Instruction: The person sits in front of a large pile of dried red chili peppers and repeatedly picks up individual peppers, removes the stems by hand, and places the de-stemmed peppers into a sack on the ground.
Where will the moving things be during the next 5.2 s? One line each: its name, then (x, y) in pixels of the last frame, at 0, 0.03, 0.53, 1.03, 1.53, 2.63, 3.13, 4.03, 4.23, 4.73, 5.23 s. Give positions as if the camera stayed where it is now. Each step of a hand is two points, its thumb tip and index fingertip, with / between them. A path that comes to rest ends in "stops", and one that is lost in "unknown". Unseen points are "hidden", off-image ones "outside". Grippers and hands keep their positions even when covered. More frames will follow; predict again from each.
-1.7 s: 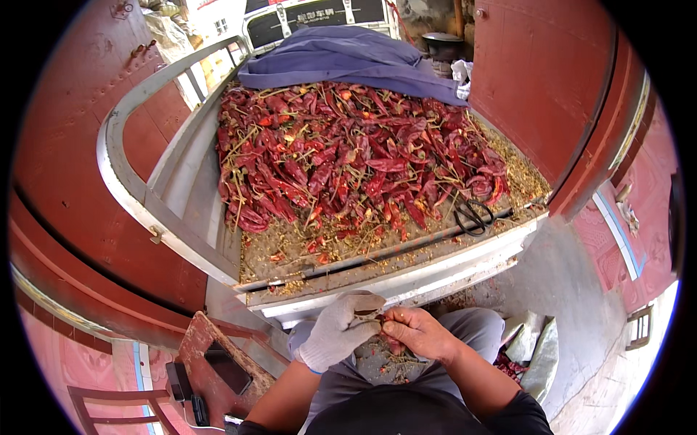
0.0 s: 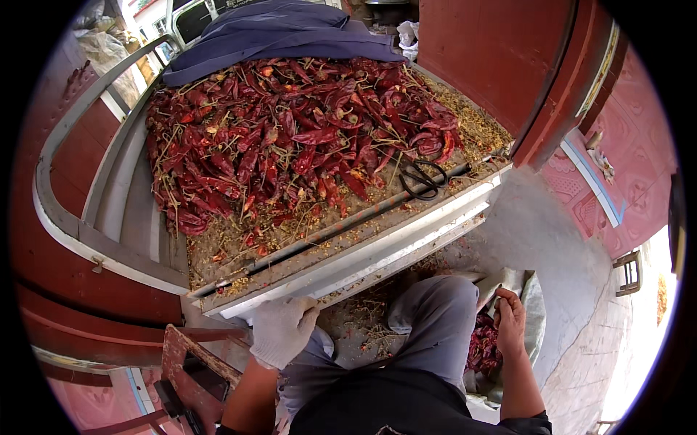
dried red chili pepper: (498, 318) (481, 312) hidden hidden hidden hidden hidden hidden hidden hidden hidden
small dried red chili pepper: hidden hidden hidden hidden hidden (267, 246) (284, 222) hidden hidden hidden hidden
left hand: (306, 308)/(303, 297) (297, 293)/(293, 282) (257, 251)/(255, 242) (241, 226)/(240, 217) (272, 284)/(264, 270) (249, 237)/(247, 239) (247, 240)/(248, 233) (276, 213)/(268, 211) (256, 230)/(249, 225) (303, 256)/(298, 255) (313, 242)/(318, 241)
right hand: (494, 307)/(492, 299) (480, 305)/(479, 295) (379, 341)/(377, 327) (349, 334)/(347, 324) (277, 235)/(278, 230) (276, 239)/(276, 233) (285, 224)/(290, 220) (502, 322)/(502, 321) (483, 282)/(482, 278) (304, 232)/(304, 239) (315, 261)/(318, 261)

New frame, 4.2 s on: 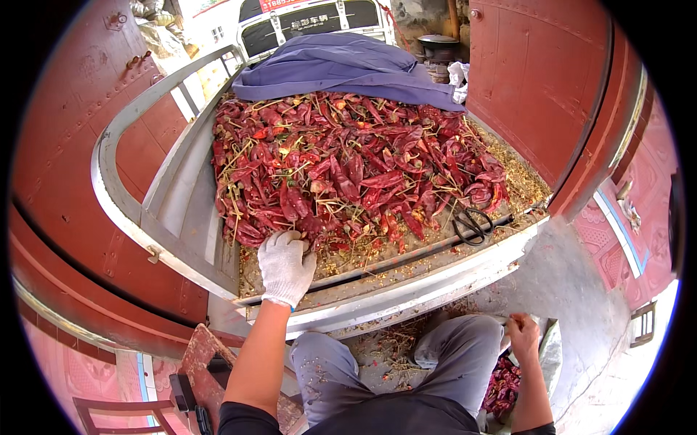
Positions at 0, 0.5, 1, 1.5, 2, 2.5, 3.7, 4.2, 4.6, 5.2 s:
pointed dried red chili pepper: hidden hidden hidden hidden hidden (362, 303) (376, 349) (386, 358) (394, 364) (359, 363)
left hand: (310, 254)/(304, 249) (354, 284)/(347, 283) (364, 273)/(369, 272) (348, 274)/(355, 272) (362, 338)/(357, 329) (351, 318)/(343, 298) (365, 341)/(367, 335) (401, 356)/(405, 337) (387, 345)/(399, 338) (358, 355)/(366, 339)
right hand: (508, 325)/(508, 321) (357, 263)/(354, 269) (364, 291)/(366, 291) (358, 308)/(360, 301) (350, 277)/(351, 264) (351, 307)/(352, 302) (379, 358)/(381, 351) (401, 346)/(395, 356) (533, 362)/(539, 358) (471, 236)/(475, 222)

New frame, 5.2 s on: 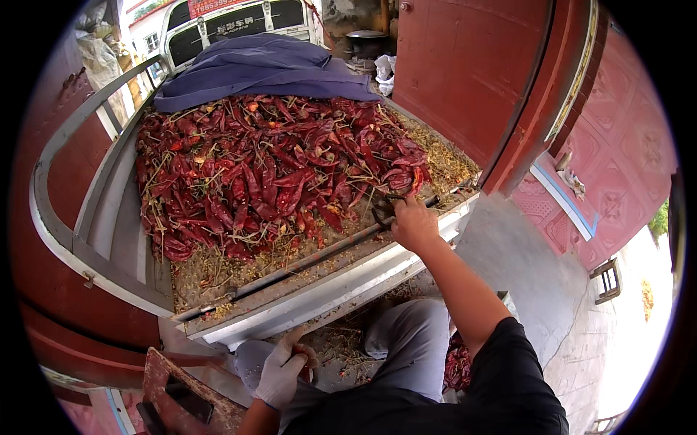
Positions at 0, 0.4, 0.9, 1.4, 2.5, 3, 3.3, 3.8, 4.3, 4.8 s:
black scissors: (386, 211) (391, 235) (360, 358) (357, 360) (403, 227) (385, 204) stops
pointed dried red chili pepper: (304, 364) (312, 346) (311, 347) (314, 352) (312, 355) (316, 329) (358, 325) (343, 305) hidden hidden
dried red chili pepper: hidden hidden hidden hidden hidden hidden hidden (223, 249) (249, 292) (264, 325)
left hand: (301, 357)/(305, 340) (310, 350)/(316, 344) (312, 344)/(319, 343) (316, 347)/(325, 347) (311, 352)/(319, 348) (326, 342)/(310, 308) (247, 248)/(233, 228) (198, 276)/(197, 266) (237, 312)/(230, 293) (230, 321)/(240, 316)
right hand: (396, 223)/(399, 208) (411, 255)/(413, 249) (374, 387)/(375, 342) (364, 388)/(370, 350) (406, 235)/(423, 227) (319, 325)/(311, 327) (358, 301)/(346, 302) (328, 305)/(321, 297) (257, 301)/(247, 284) (265, 349)/(260, 331)

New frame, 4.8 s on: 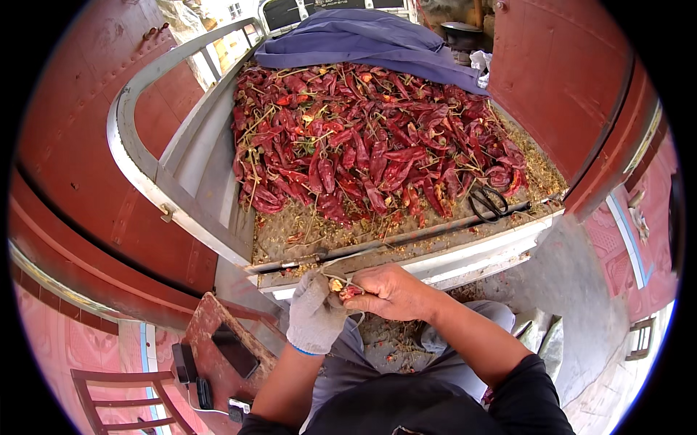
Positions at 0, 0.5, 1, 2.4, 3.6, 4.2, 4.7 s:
dried red chili pepper: (352, 291) (501, 302) hidden hidden hidden hidden hidden
dried red chili pepper: hidden hidden hidden hidden hidden (383, 261) (384, 278)
left hand: (316, 281)/(328, 278) (358, 313)/(357, 296) (357, 202)/(362, 196) (381, 308)/(392, 311) (251, 234)/(250, 213) (363, 286)/(369, 272) (363, 265)/(366, 263)
right hand: (348, 315)/(345, 297) (491, 310)/(491, 297) (518, 352)/(524, 344) (406, 337)/(406, 341) (395, 323)/(385, 326) (377, 261)/(371, 267) (371, 283)/(370, 276)

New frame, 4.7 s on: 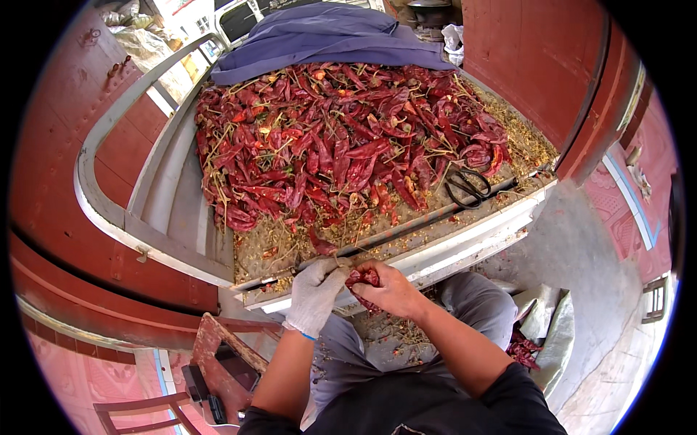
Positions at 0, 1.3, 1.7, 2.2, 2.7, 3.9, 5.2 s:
dried red chili pepper: (365, 281) (376, 275) (346, 284) (372, 308) (391, 310) hidden hidden
dried red chili pepper: (321, 244) (321, 244) (351, 283) (392, 335) (400, 333) hidden hidden
left hand: (339, 272)/(344, 268) (316, 279)/(325, 280) (324, 312)/(327, 312) (346, 309)/(349, 308) (359, 315)/(361, 299) (346, 207)/(333, 187) (330, 248)/(329, 235)
right hand: (351, 288)/(352, 280) (355, 287)/(354, 274) (334, 292)/(331, 282) (354, 330)/(356, 321) (368, 328)/(372, 330) (526, 343)/(537, 334) (349, 253)/(345, 229)

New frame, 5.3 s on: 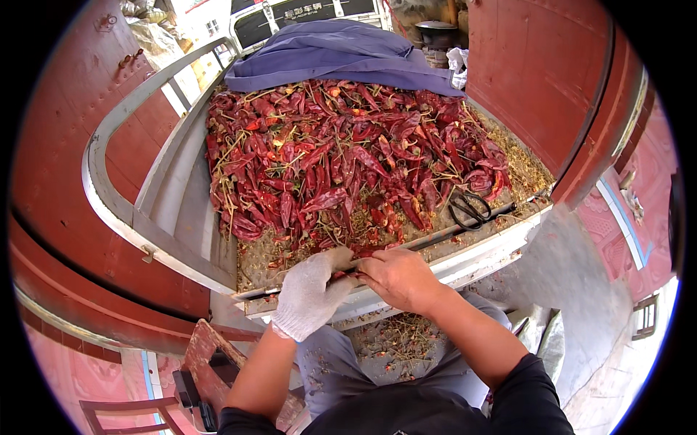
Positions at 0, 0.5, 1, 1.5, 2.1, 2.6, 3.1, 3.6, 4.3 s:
dried red chili pepper: (360, 272) (371, 305) (370, 332) hidden hidden hidden hidden hidden hidden
dried red chili pepper: hidden (367, 250) (367, 250) (367, 250) (370, 303) (374, 322) (399, 334) hidden hidden
left hand: (348, 277)/(345, 260) (357, 317)/(348, 308) (359, 339)/(362, 336) (366, 339)/(366, 325) (348, 305)/(350, 282) (355, 338)/(352, 330) (371, 333)/(367, 326) (302, 246)/(294, 245) (282, 252)/(279, 243)
right hand: (362, 280)/(362, 265) (375, 318)/(373, 301) (368, 333)/(372, 342) (375, 263)/(381, 248) (374, 308)/(371, 306) (367, 340)/(371, 330) (417, 308)/(411, 311) (526, 358)/(536, 352) (444, 293)/(446, 273)

